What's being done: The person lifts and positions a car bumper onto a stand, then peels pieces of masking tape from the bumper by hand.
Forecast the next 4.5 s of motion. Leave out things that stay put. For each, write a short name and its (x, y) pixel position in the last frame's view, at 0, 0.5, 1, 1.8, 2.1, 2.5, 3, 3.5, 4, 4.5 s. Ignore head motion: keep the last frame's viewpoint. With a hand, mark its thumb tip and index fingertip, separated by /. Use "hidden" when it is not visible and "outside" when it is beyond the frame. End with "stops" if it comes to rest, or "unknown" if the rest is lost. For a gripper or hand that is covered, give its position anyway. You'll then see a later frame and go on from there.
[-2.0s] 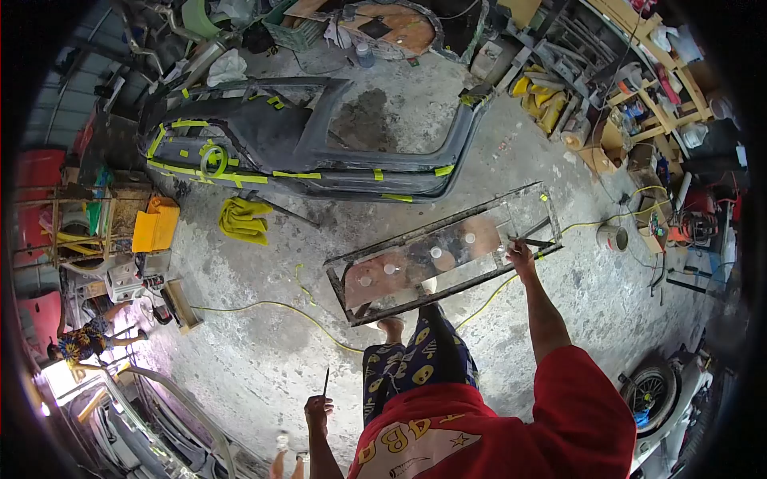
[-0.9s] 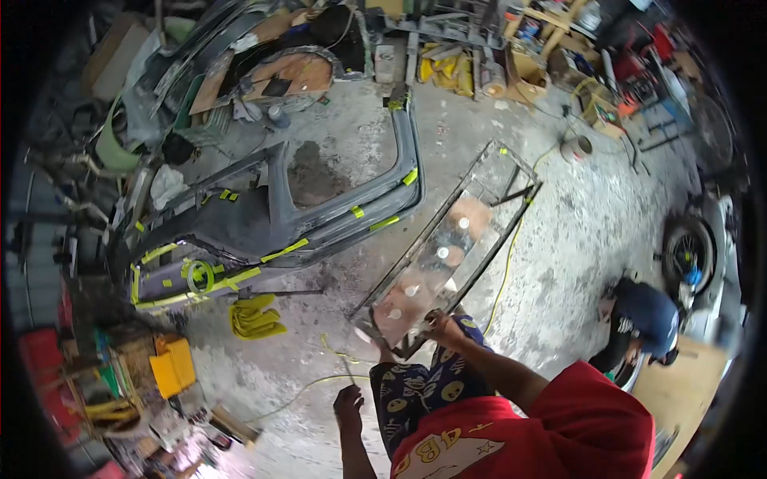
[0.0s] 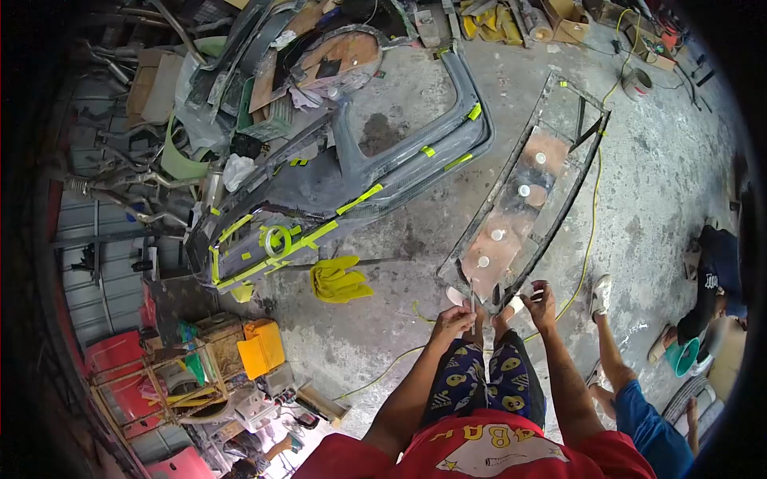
roll of yellow-green masking tape: (277, 241) (277, 241) (277, 241) (277, 241) (277, 241) (277, 241) (275, 243) (415, 321) (489, 298) (477, 300)
thin white-handled paintbrush: (472, 304) (474, 308) (472, 278) stops
small clear plastic cup: (526, 290) (526, 278) (511, 262) (529, 234) (529, 234) (529, 234) (529, 234) (529, 234) hidden hidden
left hand: (472, 312)/(473, 312) (478, 308)/(477, 309) (478, 281)/(476, 282) (436, 332)/(437, 333) (367, 370)/(370, 369) (287, 366)/(291, 365) (270, 379)/(275, 378) (297, 370)/(300, 370) (310, 343)/(312, 345) (291, 347)/(294, 350)
right hand: (522, 294)/(534, 282) (527, 281)/(533, 269) (506, 262)/(513, 250) (520, 276)/(531, 256) (528, 313)/(542, 291) (338, 312)/(342, 298) (273, 265)/(270, 256) (403, 335)/(408, 331) (480, 311)/(484, 304) (462, 317)/(478, 304)

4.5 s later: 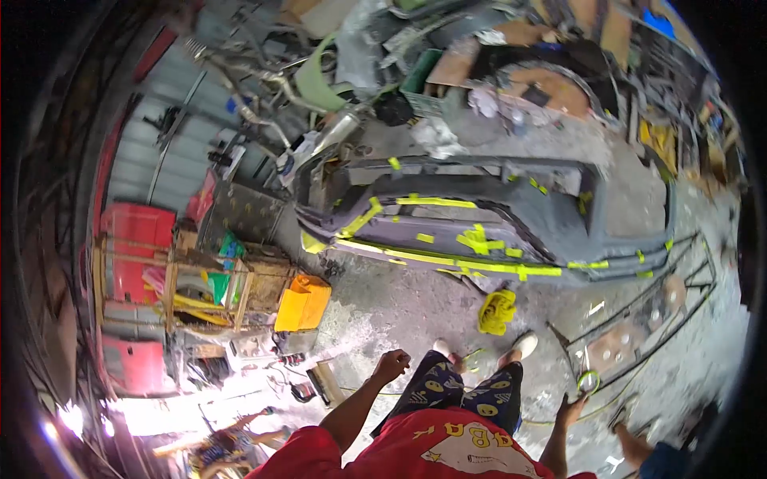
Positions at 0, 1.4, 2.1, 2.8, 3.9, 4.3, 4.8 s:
left hand: (410, 354)/(409, 356) (257, 246)/(260, 247) (273, 183)/(281, 183) (365, 167)/(383, 143) (357, 170)/(380, 144) (274, 172)/(283, 161) (246, 198)/(252, 193)
right hand: (568, 391)/(586, 386) (391, 301)/(402, 300) (368, 282)/(373, 287) (426, 281)/(425, 261) (434, 268)/(439, 257) (408, 287)/(411, 298) (320, 248)/(330, 266)

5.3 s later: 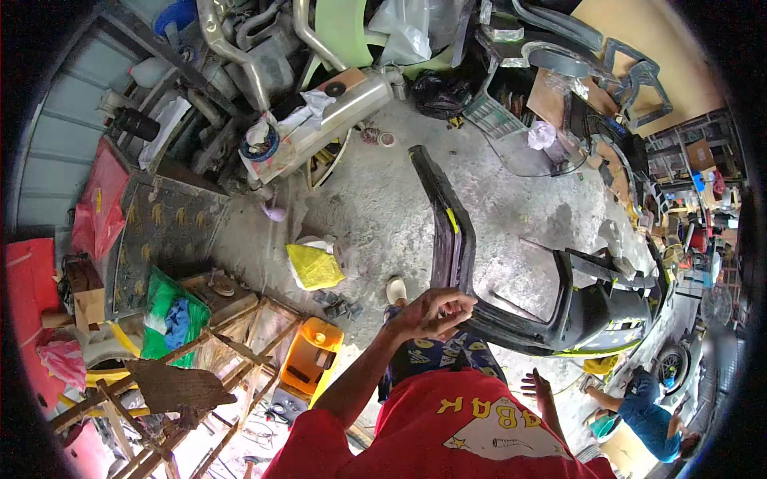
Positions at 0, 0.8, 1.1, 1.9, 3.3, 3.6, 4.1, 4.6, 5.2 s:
roll of yellow-green masking tape: (611, 376) (611, 376) (611, 376) (613, 375) (610, 359) (610, 359) (610, 359) (610, 359) hidden
thin white-handled paintbrush: (613, 364) (613, 364) (613, 364) (613, 364) (614, 364) (613, 364) (601, 394) (581, 373) (393, 272)
left hand: (466, 314)/(472, 301) (591, 367)/(590, 356) (619, 396)/(615, 391) (610, 394)/(607, 391) (598, 395)/(595, 392) (603, 393)/(600, 390) (613, 393)/(611, 388) (577, 403)/(573, 399) (399, 312)/(396, 306)
right hand: (536, 367)/(526, 374) (585, 400)/(577, 401) (617, 383)/(616, 385) (615, 375)/(615, 376) (615, 370)/(617, 368) (615, 373)/(616, 373) (600, 400)/(597, 400) (584, 391)/(583, 390) (436, 394)/(431, 382)

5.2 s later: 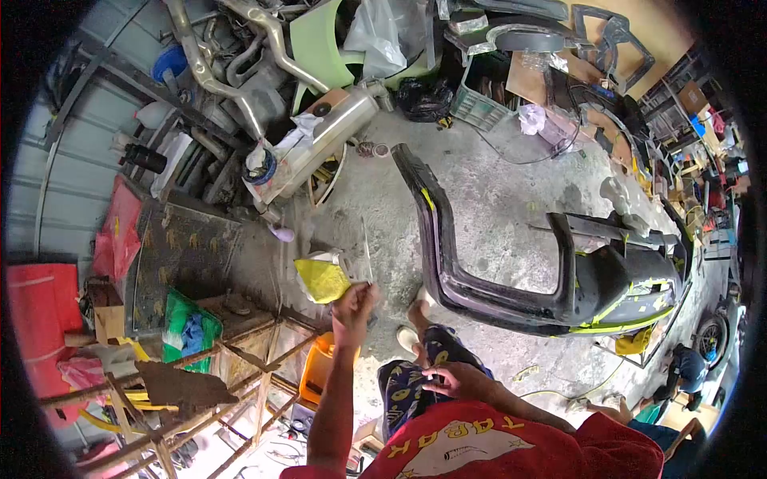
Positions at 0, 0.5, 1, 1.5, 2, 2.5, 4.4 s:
thin white-handled paintbrush: (367, 251) (361, 169) (377, 157) (381, 160) (382, 159) (378, 158) hidden
left hand: (373, 288)/(371, 284) (360, 188)/(359, 190) (370, 170)/(371, 168) (375, 172)/(375, 172) (376, 172)/(377, 172) (375, 172)/(376, 172) (372, 166)/(375, 162)
right hand: (427, 382)/(423, 370) (384, 325)/(387, 316) (355, 311)/(357, 311) (345, 311)/(346, 309) (343, 304)/(346, 301) (347, 306)/(352, 306) (409, 348)/(412, 336)

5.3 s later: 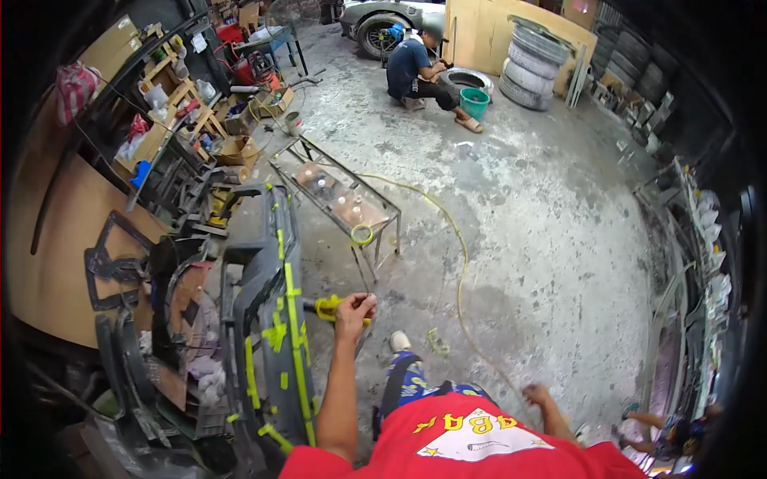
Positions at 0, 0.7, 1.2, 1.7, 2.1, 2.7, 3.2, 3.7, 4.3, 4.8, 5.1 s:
gray car bumper with yellow-green tape: (266, 341) (266, 341) (266, 341) (266, 341) (266, 341) (272, 366) (287, 359) (282, 353) (278, 358) (272, 357) (271, 362)
thin white-handled paintbrush: (361, 273) (375, 210) (371, 222) stops
left hand: (371, 296)/(370, 294) (382, 227)/(382, 229) (401, 248)/(401, 250) (525, 372)/(522, 376) (476, 453)/(474, 452) outside outside/(254, 476) (248, 476)/outside outside outside outside
right hand: (519, 387)/(522, 391) (515, 212)/(517, 217) (477, 182)/(476, 183) (433, 256)/(427, 257) (341, 308)/(342, 316) (295, 328)/(296, 357) (303, 335)/(295, 352) (301, 323)/(284, 335) (301, 318)/(278, 331) (297, 313)/(276, 324) (289, 310)/(268, 326)

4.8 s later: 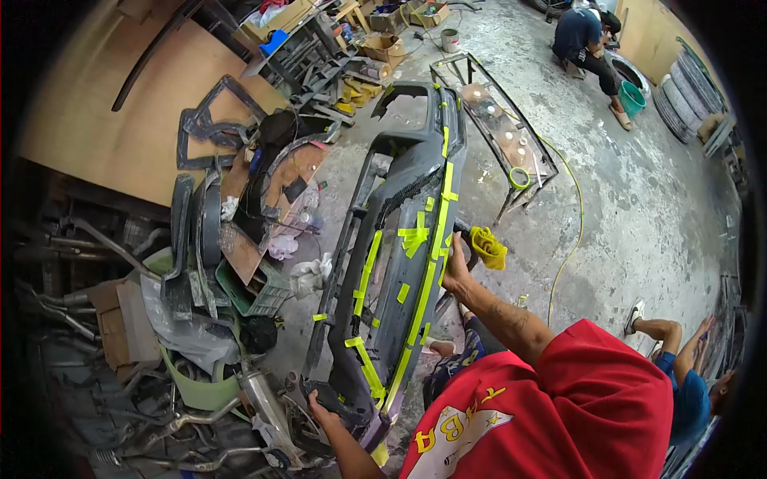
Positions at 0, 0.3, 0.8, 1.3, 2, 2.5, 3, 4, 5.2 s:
gray car bumper with yellow-green tape: (389, 263) (388, 269) (398, 268) (391, 273) (344, 281) (317, 292) (343, 312) (387, 364) (405, 363)
left hand: (312, 388)/(315, 389) (317, 394)/(320, 394) (315, 394)/(317, 393) (309, 383)/(315, 382) (251, 374)/(259, 373) (236, 401)/(232, 383) (212, 359)/(220, 355) (226, 301)/(230, 299) (270, 225)/(275, 228)
right hand: (459, 229)/(428, 233) (456, 223)/(420, 232) (449, 229)/(422, 236) (460, 232)/(428, 239) (414, 289)/(377, 276) (399, 384)/(363, 334) (402, 443)/(372, 397) outside/(385, 444) outside/(381, 447)

